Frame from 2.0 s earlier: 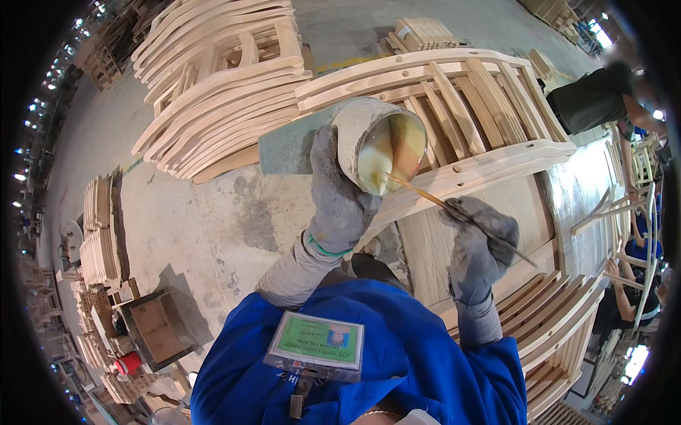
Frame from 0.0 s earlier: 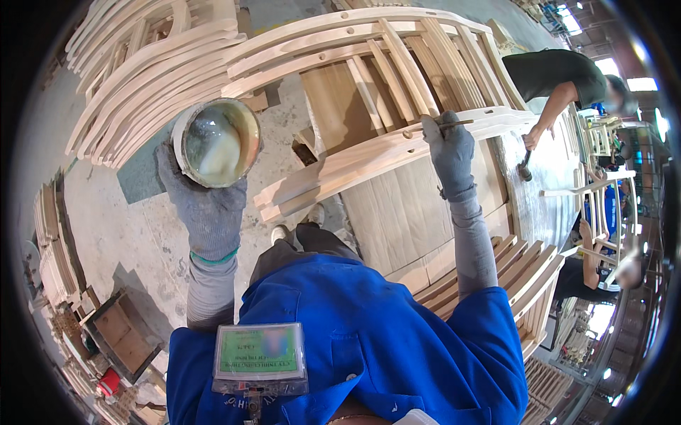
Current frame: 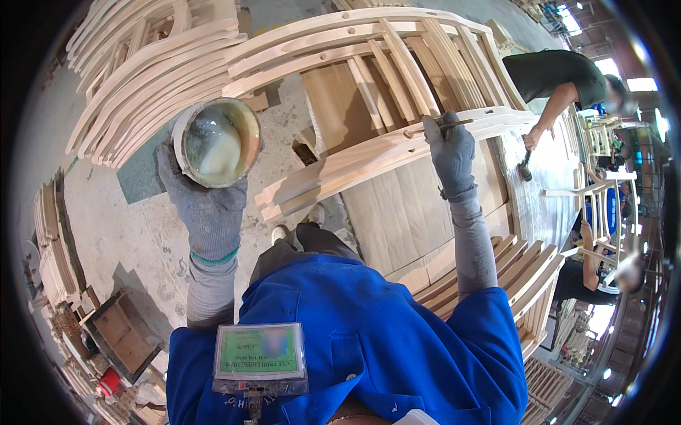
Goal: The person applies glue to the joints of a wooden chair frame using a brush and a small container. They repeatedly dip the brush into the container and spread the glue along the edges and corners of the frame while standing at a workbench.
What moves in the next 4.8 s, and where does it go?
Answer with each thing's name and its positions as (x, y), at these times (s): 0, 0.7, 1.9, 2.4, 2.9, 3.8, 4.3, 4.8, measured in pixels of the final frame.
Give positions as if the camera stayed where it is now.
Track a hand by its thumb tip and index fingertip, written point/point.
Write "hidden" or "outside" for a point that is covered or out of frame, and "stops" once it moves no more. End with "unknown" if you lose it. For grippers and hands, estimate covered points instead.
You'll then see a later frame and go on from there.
white glue cup with grey-green sheet: (216, 143) (215, 148) (223, 75) (203, 89) (200, 79) (191, 79) (208, 70) (204, 55)
thin wooden glue brush: (439, 127) (455, 133) (354, 65) outside outside outside (310, 61) (287, 159)
left hand: (205, 161)/(178, 135) (225, 164)/(192, 130) (240, 75)/(201, 68) (221, 97)/(177, 90) (168, 87)/(180, 73) (161, 89)/(171, 73) (160, 77)/(193, 55) (223, 89)/(147, 59)
right hand: (424, 120)/(434, 131) (448, 128)/(446, 130) (365, 65)/(366, 59) outside outside outside (265, 73)/(274, 50) (300, 192)/(310, 183)

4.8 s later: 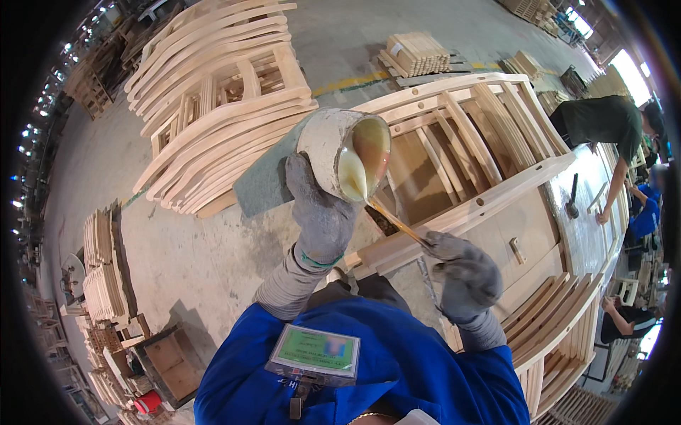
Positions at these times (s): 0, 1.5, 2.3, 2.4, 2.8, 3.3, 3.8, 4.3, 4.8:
white glue cup with grey-green sheet: (344, 154) (374, 123) (368, 126) (371, 125) (385, 116) (454, 117) (444, 129) (429, 128) (419, 136)
thin wooden glue brush: (426, 244) (506, 73) (499, 68) (495, 68) (509, 73) (540, 137) (523, 189) (556, 163) (563, 152)
left hand: (354, 180)/(297, 152) (380, 133)/(357, 112) (354, 124)/(350, 114) (364, 125)/(353, 113) (398, 133)/(374, 103) (421, 106)/(429, 95) (452, 156)/(409, 122) (440, 146)/(407, 117) (421, 154)/(407, 120)
right hand: (433, 266)/(444, 261) (502, 65)/(499, 70) (490, 67)/(490, 67) (486, 67)/(487, 69) (506, 68)/(503, 69) (527, 138)/(532, 128) (518, 208)/(528, 195) (566, 167)/(562, 163) (563, 143)/(559, 149)

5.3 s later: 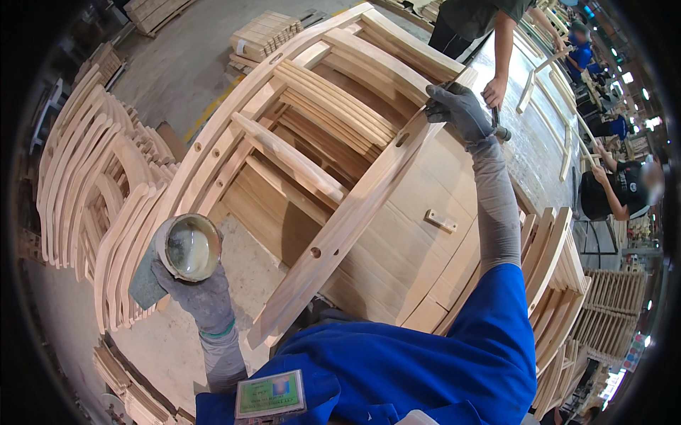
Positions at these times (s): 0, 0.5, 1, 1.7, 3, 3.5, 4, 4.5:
white glue cup with grey-green sheet: (188, 248) (189, 248) (189, 248) (195, 241) (193, 253) (186, 255) (187, 253) (183, 261)
thin wooden glue brush: (436, 102) (413, 90) (406, 95) (415, 94) (366, 198) (414, 91) (402, 98) (428, 90)
right hand: (431, 87)/(430, 93) (400, 96)/(408, 100) (398, 107)/(402, 104) (408, 104)/(408, 104) (381, 198)/(375, 197) (400, 93)/(410, 100) (392, 107)/(399, 108) (419, 99)/(418, 97)

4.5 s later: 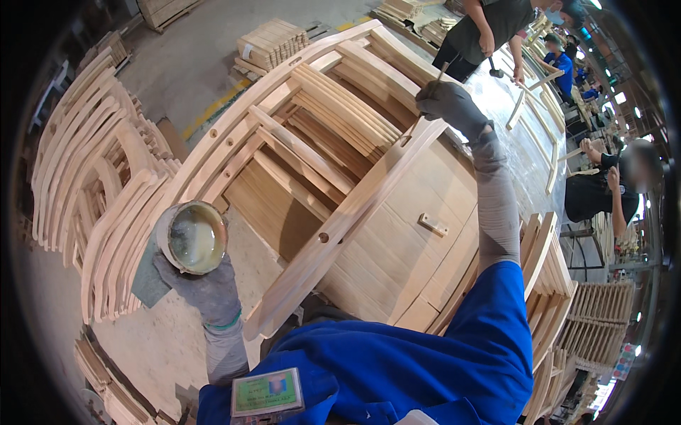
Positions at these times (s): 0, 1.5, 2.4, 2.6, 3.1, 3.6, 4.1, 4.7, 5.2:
white glue cup with grey-green sheet: (193, 237) (281, 363) (479, 369) (472, 362) (467, 363) (462, 363) (462, 367) (465, 366) (469, 368)
thin wooden glue brush: (428, 98) outside (515, 384) stops
left hand: (214, 243)/(160, 251) (254, 361)/(303, 351) (480, 365)/(492, 356) (473, 357)/(484, 348) (466, 360)/(485, 347) (462, 360)/(481, 345) (462, 362)/(480, 349) (465, 360)/(484, 349) (469, 361)/(487, 354)
right hand: (420, 105)/(419, 104) outside/(453, 419) (506, 373)/(521, 374) (503, 371)/(517, 369) (506, 376)/(518, 371) stops

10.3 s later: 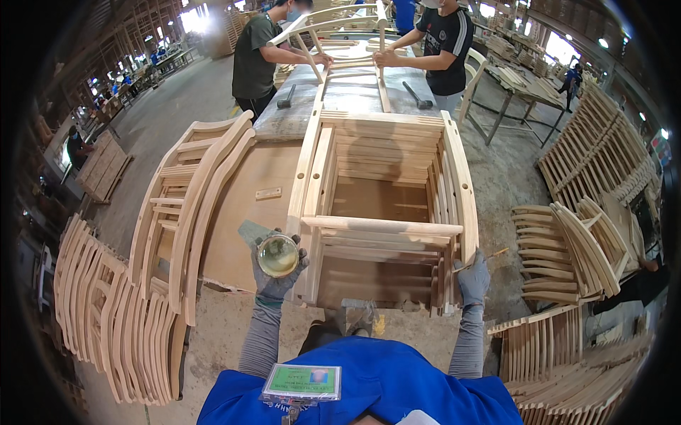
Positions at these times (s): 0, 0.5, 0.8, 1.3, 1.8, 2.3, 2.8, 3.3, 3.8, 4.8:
white glue cup with grey-green sheet: (277, 255) (278, 252) (275, 232) (280, 197) (276, 194) (323, 184) (320, 177) (303, 173) (287, 178) (255, 201)
thin wooden glue brush: (480, 260) (490, 264) (468, 227) (336, 200) (338, 184) (412, 169) (395, 206) (368, 189) (339, 168) (310, 145)
left hand: (253, 244)/(280, 229) (253, 241)/(286, 230) (248, 229)/(276, 213) (246, 187)/(277, 170) (236, 190)/(265, 170) (283, 177)/(308, 163) (307, 180)/(307, 161) (295, 178)/(287, 163) (301, 187)/(267, 172) (273, 211)/(234, 205)
right hand: (458, 262)/(477, 249) (476, 255)/(489, 247) (467, 238)/(469, 222) (306, 202)/(309, 189) (300, 198)/(303, 187) (374, 177)/(376, 167) (394, 216)/(394, 202) (372, 192)/(375, 179) (338, 166)/(338, 163) (300, 157)/(304, 156)

